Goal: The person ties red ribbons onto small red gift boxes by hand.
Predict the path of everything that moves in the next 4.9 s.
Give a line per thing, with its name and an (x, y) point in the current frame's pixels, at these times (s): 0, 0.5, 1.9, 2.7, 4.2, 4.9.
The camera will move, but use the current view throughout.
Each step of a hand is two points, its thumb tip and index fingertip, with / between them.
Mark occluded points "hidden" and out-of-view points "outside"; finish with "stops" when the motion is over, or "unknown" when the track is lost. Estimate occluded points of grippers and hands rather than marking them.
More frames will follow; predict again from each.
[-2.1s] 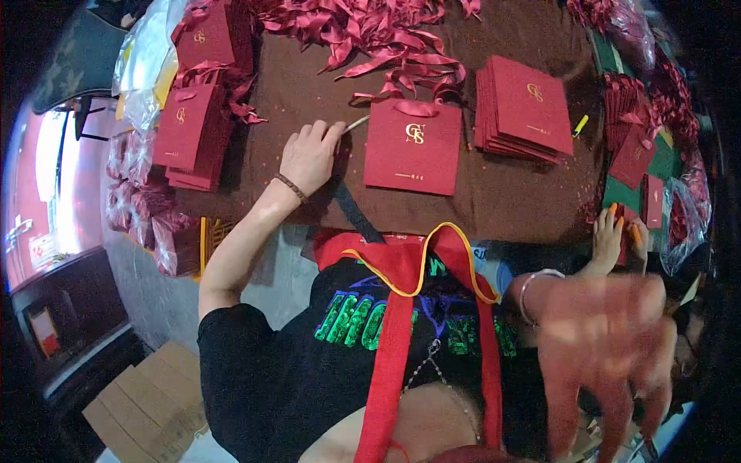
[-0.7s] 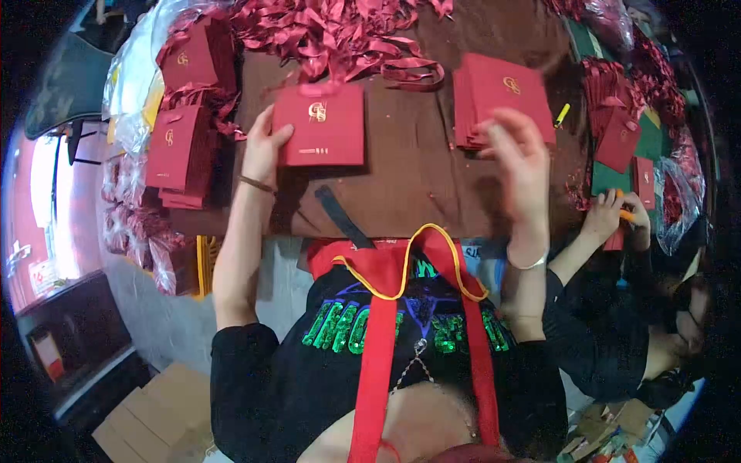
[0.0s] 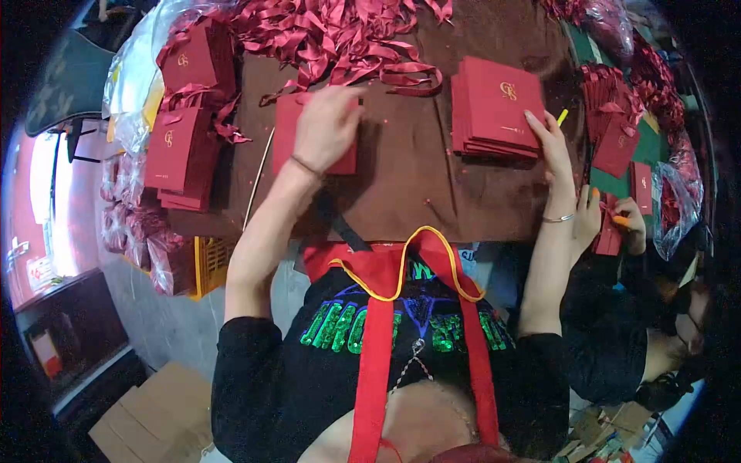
red gift bag with gold logo: (505, 102) (492, 108) (436, 205) (415, 218) (419, 224) (416, 226)
red satin ribbon: (413, 80) (421, 64) (329, 106) (397, 187) (364, 169) (364, 170)
left hand: (357, 108)/(357, 90) (410, 81)/(410, 70) (328, 112)/(343, 59) (393, 185)/(394, 177) (408, 204)/(403, 201) (396, 210)/(404, 196)
right hand: (529, 113)/(531, 106) (509, 122)/(521, 112) (463, 180)/(472, 171) (430, 189)/(430, 181) (426, 208)/(423, 193) (424, 208)/(422, 192)

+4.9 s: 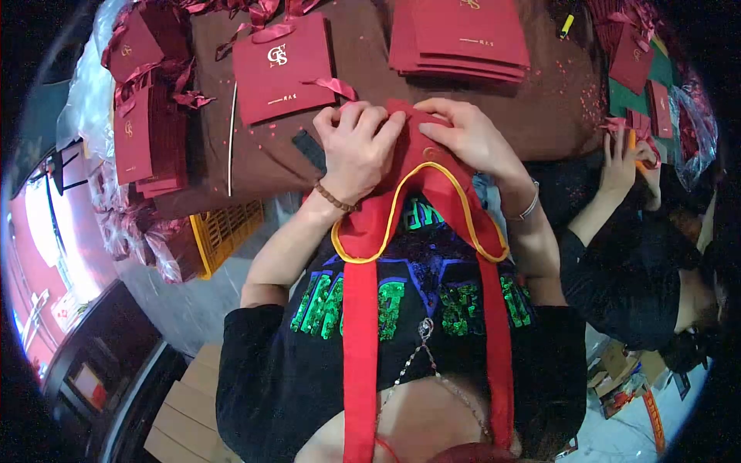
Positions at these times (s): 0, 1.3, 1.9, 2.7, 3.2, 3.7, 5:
red gift bag with gold logo: (419, 148) (421, 149) (418, 154) (400, 166) (399, 166) (399, 163) (409, 154)
red satin ribbon: (339, 90) (339, 87) (341, 79) (368, 142) (364, 148) (387, 151) (368, 130)
left hand: (392, 134)/(398, 116) (403, 128)/(401, 122) (410, 133)/(407, 117) (395, 132)/(380, 133) (407, 132)/(396, 132) (404, 88)/(398, 92) (344, 78)/(349, 73)
right hand: (426, 127)/(420, 109) (424, 126)/(419, 109) (427, 134)/(420, 115) (413, 151)/(416, 138) (412, 152)/(413, 140) (415, 153)/(415, 141) (454, 146)/(452, 128)

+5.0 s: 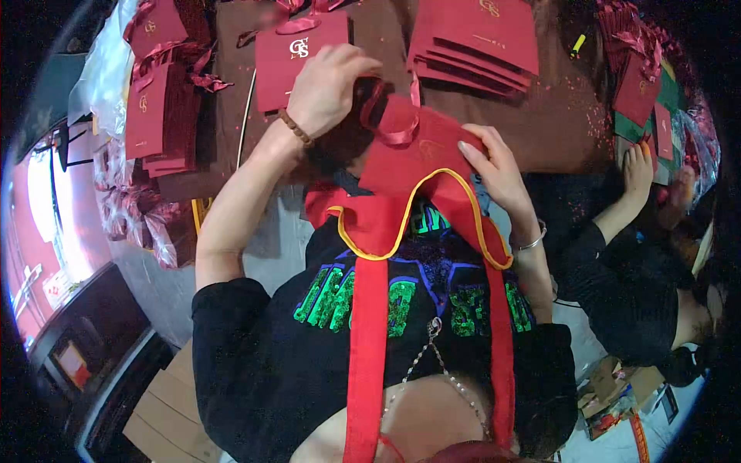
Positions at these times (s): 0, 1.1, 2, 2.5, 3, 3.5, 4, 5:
red gift bag with gold logo: (419, 155) (425, 156) (424, 161) (431, 164) (431, 166) (429, 167) (424, 166) (402, 179)
red satin ribbon: (382, 127) (360, 99) (407, 98) (408, 98) (409, 99) (412, 97) (403, 102) (397, 159)
left hand: (363, 74)/(369, 70) (279, 129)/(306, 43) (432, 151)/(423, 145) (441, 146)/(429, 148) (440, 152)/(433, 156) (442, 152)/(428, 155) (434, 158)/(427, 159) (420, 132)/(411, 129)
right hand: (463, 150)/(462, 133) (466, 139)/(465, 132) (454, 145)/(451, 135) (458, 148)/(454, 139) (458, 153)/(457, 142) (448, 158)/(453, 143) (448, 157)/(453, 144) (438, 163)/(436, 143)

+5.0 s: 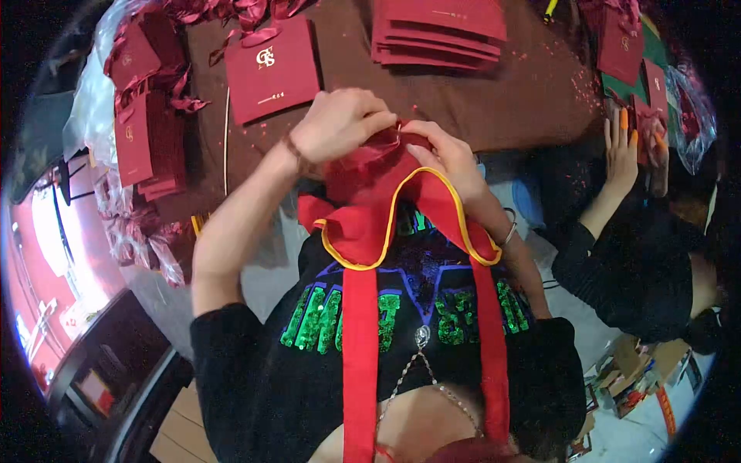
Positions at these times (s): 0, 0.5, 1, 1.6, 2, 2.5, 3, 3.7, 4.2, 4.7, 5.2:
red gift bag with gold logo: (377, 170) (375, 171) (362, 171) (406, 161) (385, 121) (400, 136) (408, 138) (409, 139) (408, 143) (406, 140) (399, 151)
red satin ribbon: (370, 150) (372, 155) (366, 153) (419, 143) (407, 59) (413, 66) (418, 63) (423, 60) (422, 65) (421, 61) (415, 70)
red satin ribbon: hidden hidden hidden hidden hidden hidden outside (332, 79) (313, 92) (310, 96) (355, 93)
left hand: (388, 119)/(381, 119) (397, 114)/(390, 117) (392, 45)/(388, 45) (412, 91)/(413, 58) (347, 87)/(348, 73) (349, 96)/(346, 79) outside (305, 99)/(305, 89) (344, 123)/(345, 108) (355, 107)/(353, 98) (363, 117)/(364, 106)
right hand: (412, 149)/(408, 128) (405, 146)/(405, 128) (400, 158)/(403, 131) (441, 121)/(426, 96) (478, 93)/(470, 89) (420, 100)/(416, 83) (421, 95)/(430, 72) (414, 109)/(420, 91) (420, 99)/(424, 97) (413, 112)/(413, 101) (405, 120)/(403, 108)

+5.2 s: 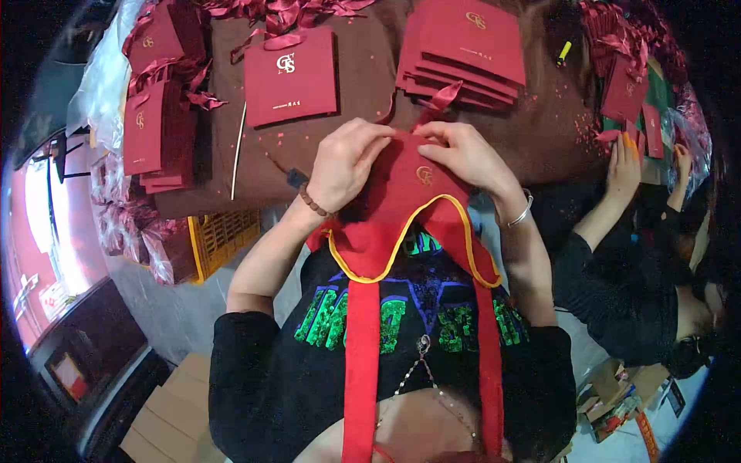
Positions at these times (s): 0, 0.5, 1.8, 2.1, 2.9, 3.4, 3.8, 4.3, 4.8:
red satin ribbon: (382, 118) (366, 128) (352, 138) (355, 135) (358, 135) (358, 137) (380, 109) (359, 142) (359, 139)
left hand: (387, 142)/(389, 132) (389, 155)/(388, 147) (396, 158)/(394, 151) (398, 150)/(396, 143) (408, 153)/(407, 146) (413, 167)/(427, 149) (399, 146)/(387, 127) (410, 158)/(417, 139) (410, 157)/(421, 132)

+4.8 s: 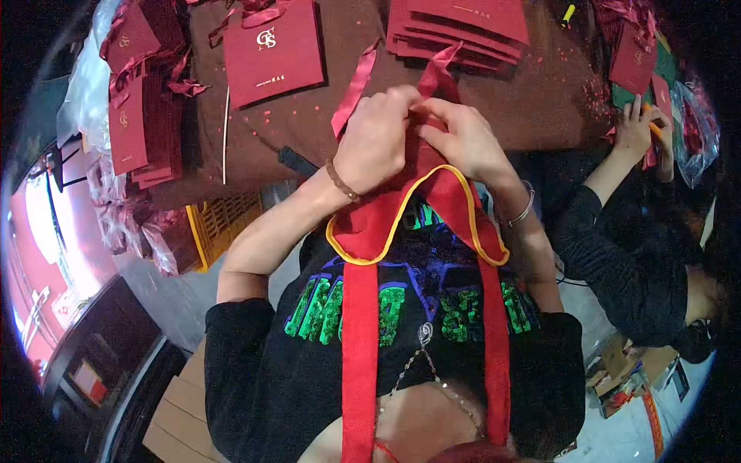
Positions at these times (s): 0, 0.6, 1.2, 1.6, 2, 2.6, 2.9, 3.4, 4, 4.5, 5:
red gift bag with gold logo: (417, 155) (417, 160) (411, 159) (403, 160) (392, 167) (402, 161) (408, 157) (421, 154) (427, 156) (425, 156) (428, 161)
red satin ribbon: (438, 73) (438, 76) (442, 72) (440, 75) (435, 82) (437, 82) (437, 79) (456, 92) (448, 92) (435, 88) (434, 88)
red satin ribbon: (347, 109) (343, 104) (345, 100) (382, 95) (380, 130) (379, 150) (382, 137) (365, 130) (397, 96) (358, 117) (360, 117)
left hand: (405, 124)/(414, 98) (414, 141)/(433, 116) (409, 127)/(417, 89) (404, 111)/(398, 110) (404, 133)/(397, 137) (398, 66)/(404, 64) (392, 107)/(399, 99) (360, 41)/(356, 36) (422, 132)/(426, 119) (427, 135)/(425, 129) (429, 143)/(431, 137)
right hand: (421, 128)/(416, 111) (423, 131)/(419, 113) (420, 131)/(415, 113) (418, 142)/(418, 121) (408, 161)/(409, 144) (413, 144)/(418, 124) (434, 139)/(441, 117) (459, 142)/(469, 123) (449, 147)/(448, 131) (444, 141)/(432, 125) (445, 141)/(436, 124)

